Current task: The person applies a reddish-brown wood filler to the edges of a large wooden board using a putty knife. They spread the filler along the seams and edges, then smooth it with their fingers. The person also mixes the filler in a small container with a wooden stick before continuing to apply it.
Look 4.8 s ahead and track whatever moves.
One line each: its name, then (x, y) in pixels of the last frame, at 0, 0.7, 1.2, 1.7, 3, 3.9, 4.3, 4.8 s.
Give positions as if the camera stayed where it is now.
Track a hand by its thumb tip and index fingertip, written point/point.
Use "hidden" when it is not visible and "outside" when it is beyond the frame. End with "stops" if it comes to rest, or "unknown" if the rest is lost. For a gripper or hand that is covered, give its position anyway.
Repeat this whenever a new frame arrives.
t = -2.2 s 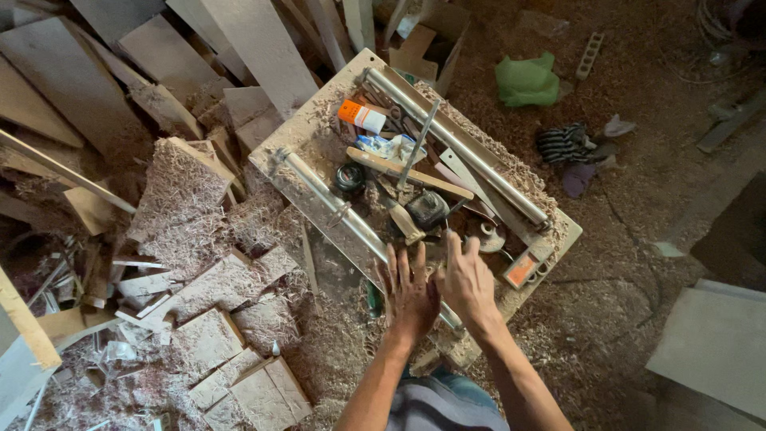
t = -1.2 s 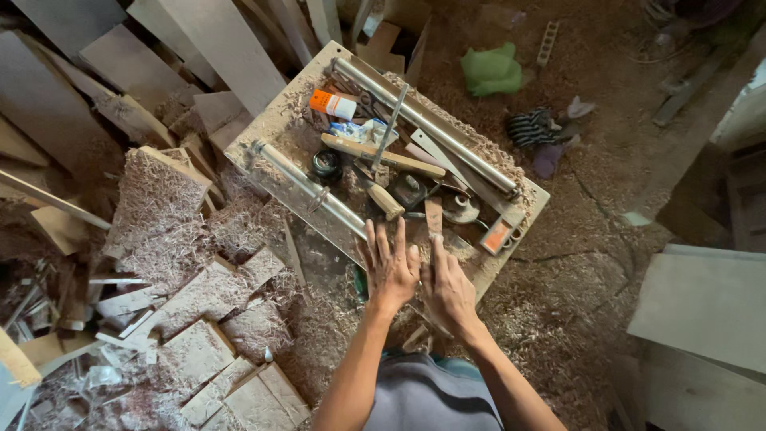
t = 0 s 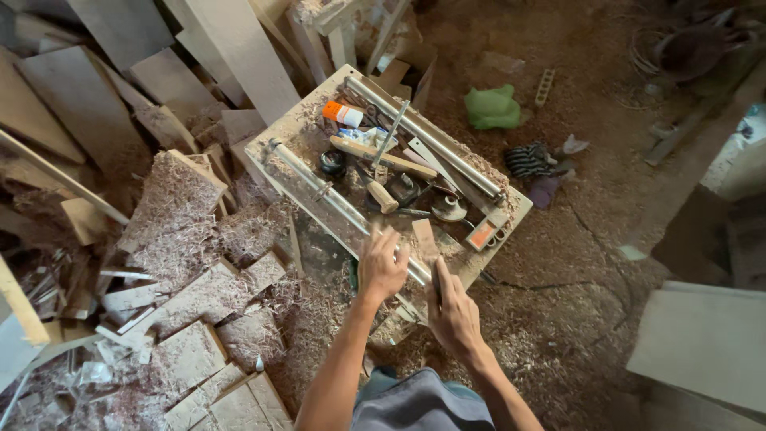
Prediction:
putty knife with dark handle: (429, 251) (398, 342) (313, 418) outside outside outside outside outside
left hand: (406, 242)/(398, 232) (365, 315)/(371, 327) (276, 420)/(297, 389) outside outside outside outside outside
right hand: (432, 288)/(444, 258) (404, 365)/(399, 324) outside/(313, 422) outside outside outside outside outside

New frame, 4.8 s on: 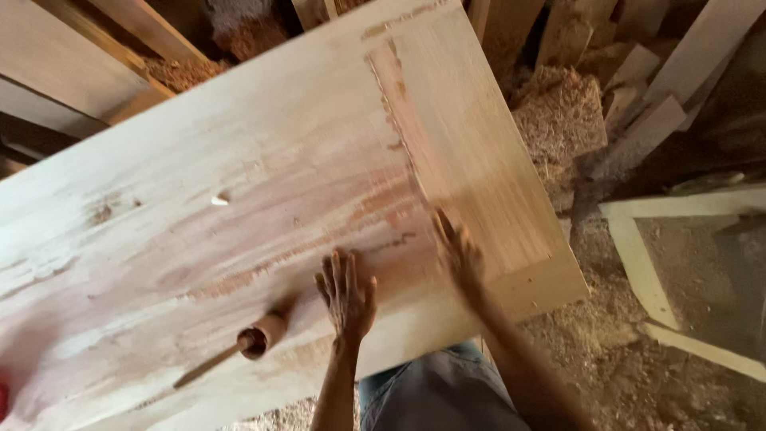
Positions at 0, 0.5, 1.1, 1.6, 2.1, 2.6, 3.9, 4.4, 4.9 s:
putty knife with dark handle: (436, 213) (418, 175) (404, 125) (378, 67) (386, 42) (398, 51) (449, 26) (450, 13) (460, 38)
left hand: (373, 275)/(349, 250) (364, 262)/(340, 235) (359, 256)/(335, 229) (358, 254)/(332, 228) (356, 244)/(329, 216) (394, 189)/(370, 161) (395, 184)/(372, 157) stops
right hand: (441, 248)/(437, 216) (426, 211)/(422, 180) (411, 150)/(404, 122) (386, 97)/(379, 63) (388, 69)/(381, 42) (400, 74)/(395, 51) (449, 50)/(449, 41) (452, 37)/(452, 19) (460, 73)/(462, 43)

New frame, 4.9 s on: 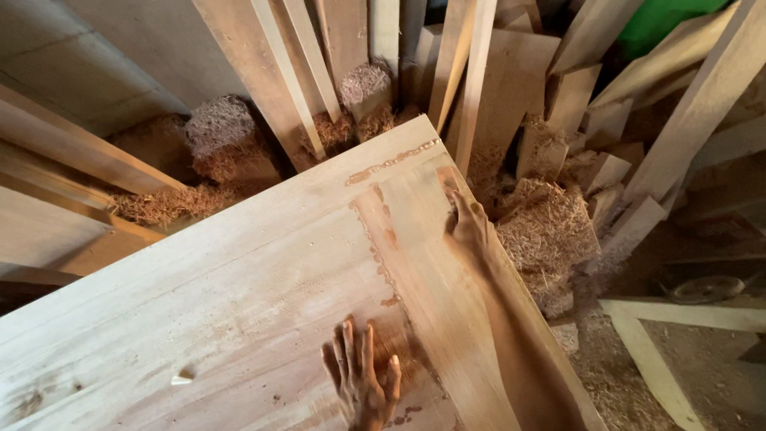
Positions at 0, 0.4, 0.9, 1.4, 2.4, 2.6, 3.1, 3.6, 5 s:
putty knife with dark handle: (451, 189) (440, 141) (437, 159) (432, 150) (401, 185) (403, 187) (388, 193) (358, 188) (516, 313)
left hand: (394, 361)/(365, 333) (395, 361)/(367, 333) (395, 359)/(365, 330) (394, 357)/(365, 328) (391, 358)/(361, 328) (392, 358)/(362, 328) (388, 356)/(358, 326) (388, 359)/(359, 327) (429, 186)/(387, 167)
right hand: (454, 222)/(454, 194) (447, 171)/(441, 154) (444, 172)/(431, 150) (439, 168)/(427, 154) (414, 189)/(393, 166) (415, 189)/(397, 171) (396, 199)/(380, 171) (366, 205)/(352, 185) (504, 318)/(516, 302)

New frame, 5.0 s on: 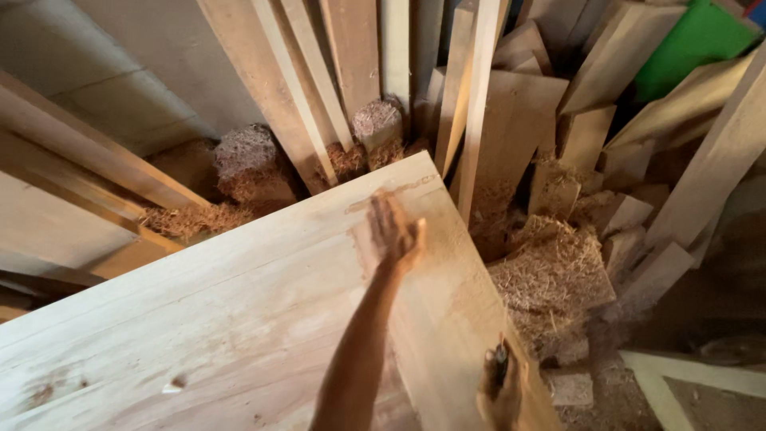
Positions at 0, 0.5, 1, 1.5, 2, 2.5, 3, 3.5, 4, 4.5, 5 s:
putty knife with dark handle: (500, 353) (503, 339) (506, 332) (516, 322) outside outside outside (423, 428) outside outside outside
left hand: (421, 218)/(383, 196) (436, 203)/(428, 180) (464, 250)/(449, 227) (417, 413)/(401, 379) outside outside outside outside outside outside outside
right hand: (487, 357)/(501, 341) (490, 350)/(503, 336) (492, 353)/(499, 343) (499, 342)/(504, 333) outside outside outside outside/(418, 426) outside outside outside

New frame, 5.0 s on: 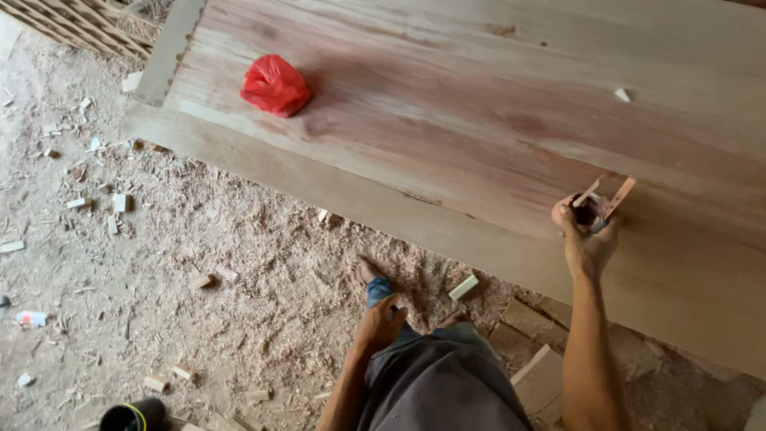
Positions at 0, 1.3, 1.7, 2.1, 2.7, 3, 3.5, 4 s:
putty knife with dark handle: (615, 202) (408, 184) (403, 178) (575, 155) (530, 159) (354, 123) (202, 112) (145, 92)
small filler container with wooden stick: (579, 213) (560, 194) (560, 194) (560, 194) (506, 173) (355, 143) (275, 98) (275, 98)
left hand: (405, 308)/(397, 292) (413, 234)/(413, 236) (419, 235)/(407, 234) (462, 221)/(441, 194) (419, 196)/(387, 159) (286, 186)/(261, 169) (201, 167)/(191, 162) (162, 124)/(140, 128)
right hand: (564, 208)/(596, 196) (430, 197)/(410, 188) (405, 183)/(390, 172) (555, 166)/(570, 129) (493, 175)/(519, 162) (334, 146)/(346, 128) (208, 126)/(196, 102) (147, 97)/(141, 91)

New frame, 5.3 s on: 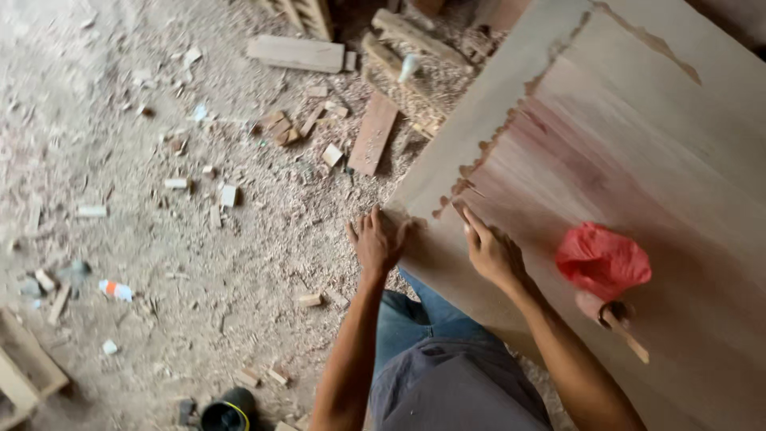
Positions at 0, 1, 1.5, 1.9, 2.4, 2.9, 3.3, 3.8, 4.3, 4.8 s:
putty knife with dark handle: (463, 212) (475, 158) (461, 183) (555, 66) (599, 11) (554, 69) (556, 56) outside outside outside
left hand: (408, 222)/(372, 205) (383, 203)/(385, 209) (410, 184)/(412, 186) (439, 153)/(424, 133) (456, 136)/(437, 141) (459, 132)/(434, 143) (460, 137)/(435, 142) (458, 139)/(435, 147) (455, 138)/(433, 144) (451, 143)/(431, 143)
right hand: (467, 228)/(469, 209) (460, 175)/(488, 158) (446, 195)/(470, 177) (541, 78)/(567, 58) (579, 32)/(593, 14) (535, 92)/(569, 66) (542, 77)/(577, 43) (598, 6)/outside (589, 9)/outside (579, 30)/(593, 10)

